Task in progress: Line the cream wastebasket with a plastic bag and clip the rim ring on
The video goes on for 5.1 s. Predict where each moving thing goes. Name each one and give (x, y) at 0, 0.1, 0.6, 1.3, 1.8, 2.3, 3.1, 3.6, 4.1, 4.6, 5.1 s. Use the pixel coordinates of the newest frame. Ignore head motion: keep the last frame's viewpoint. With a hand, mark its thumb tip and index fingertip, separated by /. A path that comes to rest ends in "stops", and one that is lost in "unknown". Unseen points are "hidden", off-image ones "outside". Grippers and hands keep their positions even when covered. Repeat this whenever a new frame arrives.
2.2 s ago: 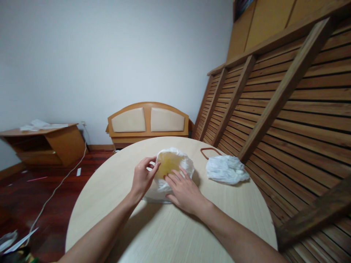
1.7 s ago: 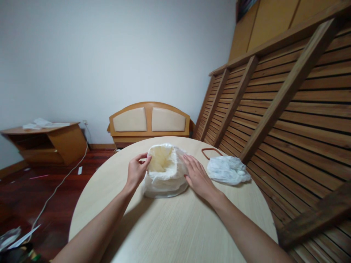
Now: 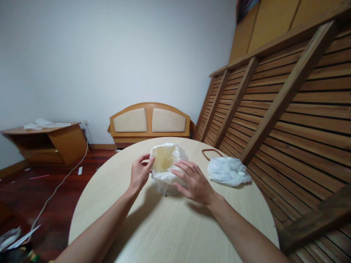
white plastic bag with rolled rim: (167, 168) (171, 169) (179, 171) (182, 171) (181, 172) (180, 173) (181, 173) (181, 172) (179, 174) stops
left hand: (157, 157)/(153, 156) (160, 159)/(156, 157) (169, 169)/(168, 165) (169, 168)/(168, 162) (168, 166)/(168, 160) (166, 164)/(165, 159) (166, 164)/(164, 159) (164, 162)/(160, 158) (163, 161)/(161, 158) (164, 163)/(163, 160) (165, 163)/(164, 160)
right hand: (177, 182)/(171, 170) (178, 184)/(170, 177) (167, 194)/(168, 175) (174, 179)/(171, 183) unknown

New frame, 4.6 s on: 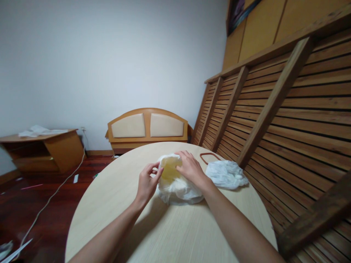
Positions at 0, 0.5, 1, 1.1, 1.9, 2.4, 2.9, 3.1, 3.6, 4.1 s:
white plastic bag with rolled rim: (178, 180) (178, 181) (178, 185) (177, 187) (176, 197) (180, 201) (180, 201) (179, 201) (175, 196) (176, 192)
left hand: (163, 168)/(162, 165) (164, 168)/(163, 165) (160, 164)/(159, 162) (158, 163)/(157, 161) (160, 164)/(156, 166) (168, 174)/(167, 174) (166, 172)/(164, 173) (164, 170)/(163, 172) (160, 164)/(157, 167) (168, 177)/(168, 164)
right hand: (179, 164)/(175, 155) (181, 161)/(177, 155) (180, 164)/(181, 152) (179, 165)/(180, 153) (177, 179)/(175, 180) (180, 195)/(176, 193) (174, 191)/(172, 193) (173, 189)/(172, 192) (168, 192)/(168, 192) (171, 178)/(172, 177)

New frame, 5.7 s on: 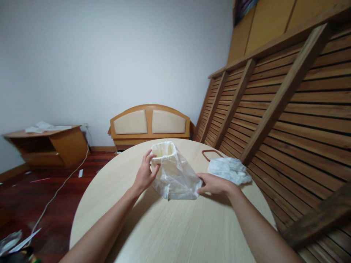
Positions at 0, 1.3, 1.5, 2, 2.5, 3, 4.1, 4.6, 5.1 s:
white plastic bag with rolled rim: (173, 173) (162, 167) (161, 168) (163, 168) (162, 170) (162, 168) (163, 164) stops
left hand: (159, 165)/(158, 157) (147, 158)/(143, 154) (148, 158)/(143, 154) (147, 158)/(142, 154) stops
right hand: (199, 193)/(194, 184) (192, 172)/(191, 171) (186, 181)/(183, 176) (192, 176)/(190, 177) (190, 183)/(187, 184) (191, 179)/(189, 177) (196, 168)/(198, 173) (193, 168)/(194, 166) (195, 166)/(195, 166)

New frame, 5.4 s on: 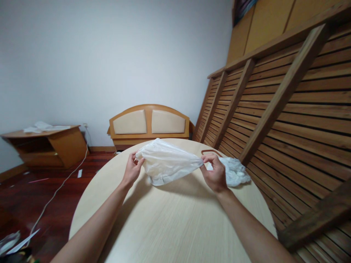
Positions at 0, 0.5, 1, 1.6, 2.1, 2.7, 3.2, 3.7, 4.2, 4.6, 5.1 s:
white plastic bag with rolled rim: (166, 162) (168, 168) (178, 181) (179, 179) (176, 177) (173, 175) (175, 176) (172, 175) (177, 177) (176, 178) (171, 175)
left hand: (145, 157)/(140, 153) (148, 158)/(143, 151) (164, 168)/(161, 160) (170, 178)/(160, 153) (164, 184)/(158, 158) (150, 185)/(153, 171) (152, 177)/(155, 170) (141, 171)/(142, 166) (169, 172)/(161, 155) (166, 166)/(163, 153) (165, 166)/(166, 159)
right hand: (199, 161)/(204, 163) (208, 159)/(204, 164) (186, 174)/(187, 174) (188, 173)/(188, 173) (180, 174)/(179, 160) (187, 170)/(183, 162) (187, 171)/(184, 164) (186, 172)/(184, 163) (191, 162)/(192, 151) (182, 175)/(187, 157) (179, 205)/(175, 182)

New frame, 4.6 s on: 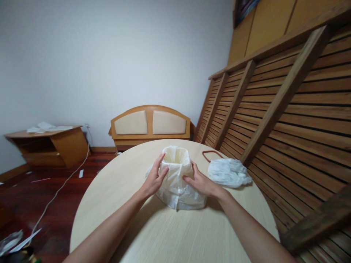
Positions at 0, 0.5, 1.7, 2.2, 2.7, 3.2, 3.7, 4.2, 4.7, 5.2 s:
white plastic bag with rolled rim: (177, 179) (172, 175) (177, 177) (179, 182) (176, 184) (167, 182) (167, 178) (167, 182) (174, 186) (177, 181)
left hand: (167, 167)/(164, 153) (166, 167)/(167, 160) (159, 164)/(156, 152) (170, 174)/(172, 164) (162, 169)/(164, 161) (171, 175)/(174, 164) (160, 167)/(164, 165) (163, 168)/(165, 167) (168, 178)/(172, 178) (162, 178)/(165, 180)
right hand: (183, 176)/(187, 158) (179, 206)/(176, 183) (184, 169)/(182, 161) (192, 166)/(188, 161) (190, 164)/(196, 149) (177, 178)/(185, 156) unknown

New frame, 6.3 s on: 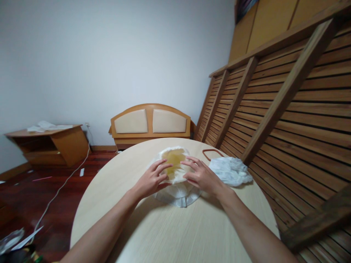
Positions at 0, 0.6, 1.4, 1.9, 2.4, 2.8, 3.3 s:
left hand: (170, 182)/(167, 180) (170, 181)/(167, 179) (167, 179)/(172, 175) (170, 177)/(170, 177) (171, 182)/(173, 183) (170, 181)/(172, 182) (160, 171)/(165, 170)
right hand: (186, 179)/(185, 179) (187, 178)/(184, 178) (186, 177)/(179, 177) (186, 175)/(182, 176) (188, 183)/(184, 177) (190, 181)/(181, 175) (194, 172)/(188, 173)

